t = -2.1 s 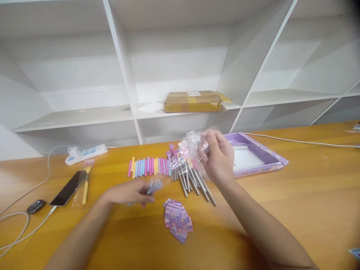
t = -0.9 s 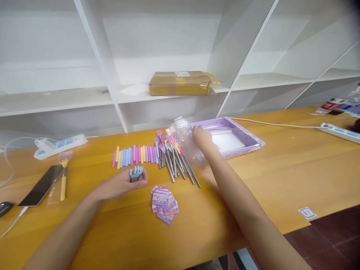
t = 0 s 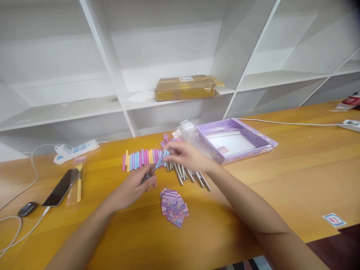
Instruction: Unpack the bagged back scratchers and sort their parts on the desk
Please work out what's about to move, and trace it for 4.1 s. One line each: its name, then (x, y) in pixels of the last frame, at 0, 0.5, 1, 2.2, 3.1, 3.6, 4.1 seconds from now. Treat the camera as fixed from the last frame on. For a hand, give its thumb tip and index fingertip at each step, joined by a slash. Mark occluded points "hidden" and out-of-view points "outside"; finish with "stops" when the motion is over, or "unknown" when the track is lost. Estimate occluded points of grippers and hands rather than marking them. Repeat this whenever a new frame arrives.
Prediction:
blue hand-shaped back scratcher: (159, 162) (166, 157) (169, 161) (165, 162) (171, 181) (182, 202) (225, 207)
blue handle grip: (145, 179) (148, 169) (149, 169) (147, 165) (152, 191) (156, 210) hidden
left hand: (157, 176)/(158, 175) (152, 171)/(154, 164) (153, 171)/(151, 170) (145, 169)/(139, 174) (147, 178)/(143, 185) (149, 192)/(142, 201) unknown
right hand: (161, 159)/(166, 159) (159, 154)/(172, 154) (149, 163)/(167, 168) (151, 163)/(164, 168) (149, 178)/(162, 184) (158, 199)/(174, 211) (207, 200)/(222, 212)

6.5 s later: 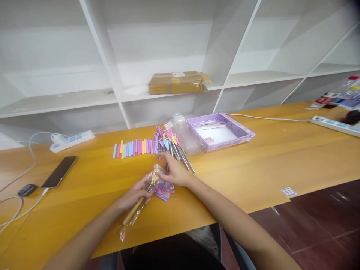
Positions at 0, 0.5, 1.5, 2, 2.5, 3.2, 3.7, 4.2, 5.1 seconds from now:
yellow hand-shaped back scratcher: (151, 184) (139, 180) (143, 188) (136, 181) (144, 187) (161, 165) (153, 163) (150, 159) (185, 196)
yellow handle grip: (132, 212) (118, 211) (116, 215) (113, 214) (116, 228) (145, 183) (139, 179) (138, 175) (156, 193)
clear plastic bag: (140, 202) (129, 200) (129, 204) (128, 197) (134, 207) (167, 156) (190, 132) (189, 133) (187, 134)
pink and purple label card: (159, 170) (149, 165) (155, 173) (160, 179) (160, 180) stops
right hand: (159, 170)/(159, 153) (155, 171)/(154, 158) (157, 167)/(156, 168) (158, 172)/(159, 171) (150, 182)/(147, 169) (175, 143)/(176, 147) (192, 122)/(193, 124) (188, 124)/(191, 120) (160, 191)/(174, 204)

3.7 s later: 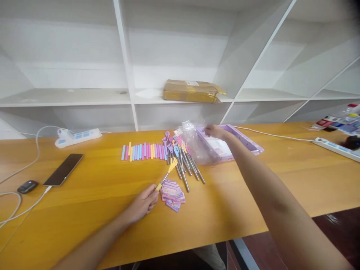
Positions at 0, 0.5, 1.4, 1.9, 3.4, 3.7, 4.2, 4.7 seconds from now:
yellow hand-shaped back scratcher: (169, 171) (165, 167) (204, 210) (226, 242) (244, 224) (206, 160) (189, 154) (190, 155)
yellow handle grip: (158, 188) (155, 185) (171, 204) (188, 240) (112, 153) (121, 151) (124, 155) hidden
left hand: (159, 190)/(160, 196) (157, 186)/(157, 194) (169, 212)/(172, 209) (179, 250)/(178, 250) (114, 153)/(114, 156) (123, 147)/(122, 148) (122, 147)/(123, 148) unknown
right hand: (204, 131)/(204, 133) (199, 133)/(201, 129) (179, 203)/(190, 218) (210, 248)/(220, 261) (233, 216)/(229, 230) (206, 164)/(217, 174) (186, 155)/(190, 159) (187, 155)/(190, 157)

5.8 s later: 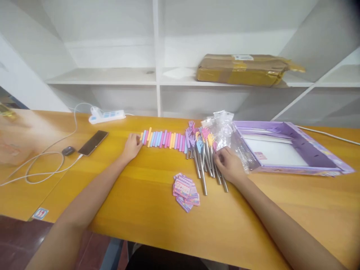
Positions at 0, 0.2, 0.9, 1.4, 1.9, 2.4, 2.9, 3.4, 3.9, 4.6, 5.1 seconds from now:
yellow hand-shaped back scratcher: (214, 152) (213, 152) (212, 153) (215, 150) (237, 148) (214, 173) (210, 174) (211, 172) (211, 173) (212, 173) (209, 175)
yellow handle grip: (141, 137) (138, 137) (143, 142) (148, 146) (170, 167) (165, 164) (170, 173) stops
right hand: (213, 156)/(215, 159) (212, 156)/(217, 162) (210, 154)/(213, 157) (212, 155)/(213, 157) (230, 153)/(232, 157) (213, 167)/(209, 172) (216, 166)/(200, 174) (218, 164)/(203, 172) (218, 165)/(203, 174) (217, 166)/(203, 173) (214, 168)/(199, 174)

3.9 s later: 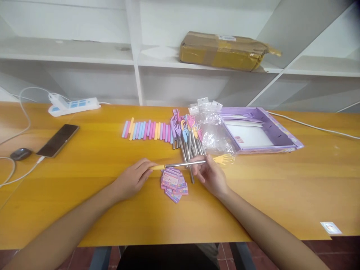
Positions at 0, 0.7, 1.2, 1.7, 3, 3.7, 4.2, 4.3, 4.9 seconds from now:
yellow hand-shaped back scratcher: (200, 162) (201, 163) (198, 164) (196, 158) (186, 163) (182, 172) (183, 179) (185, 179) (200, 213)
yellow handle grip: (157, 167) (158, 169) (156, 168) (155, 164) (143, 166) (149, 173) (150, 178) (151, 179) (164, 208)
left hand: (151, 171)/(158, 166) (151, 172)/(159, 167) (149, 171)/(156, 167) (149, 167)/(156, 163) (149, 166)/(146, 164) (154, 173)/(152, 171) (157, 178)/(155, 177) (157, 179)/(155, 177) (162, 213)/(161, 209)
right hand: (207, 154)/(192, 164) (206, 155)/(191, 163) (203, 157)/(188, 165) (215, 148)/(208, 148) (199, 160)/(199, 163) (187, 174)/(191, 173) (186, 186)/(190, 178) (188, 187)/(191, 177) (212, 211)/(190, 217)

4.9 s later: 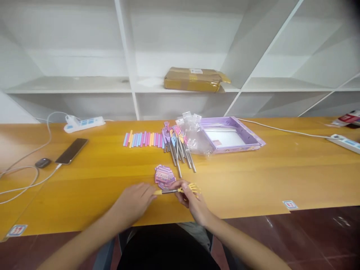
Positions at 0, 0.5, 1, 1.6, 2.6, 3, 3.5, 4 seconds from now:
yellow hand-shaped back scratcher: (180, 190) (178, 208) (211, 195) (199, 201) (197, 192) (186, 207) (180, 200) (178, 200)
yellow handle grip: (156, 193) (151, 207) (108, 190) (85, 197) (123, 192) (162, 204) (158, 196) (145, 193)
left hand: (155, 195)/(155, 195) (149, 206)/(149, 208) (112, 187)/(113, 186) (82, 201)/(86, 196) (102, 179)/(98, 198) (140, 187)/(138, 206) (141, 180)/(139, 197) (155, 185)/(154, 194)
right hand: (182, 181)/(172, 192) (186, 202)/(182, 215) (278, 187)/(285, 203) (268, 192)/(278, 207) (249, 180)/(242, 177) (195, 197)/(175, 193) (186, 192)/(170, 194) (183, 193)/(170, 194)

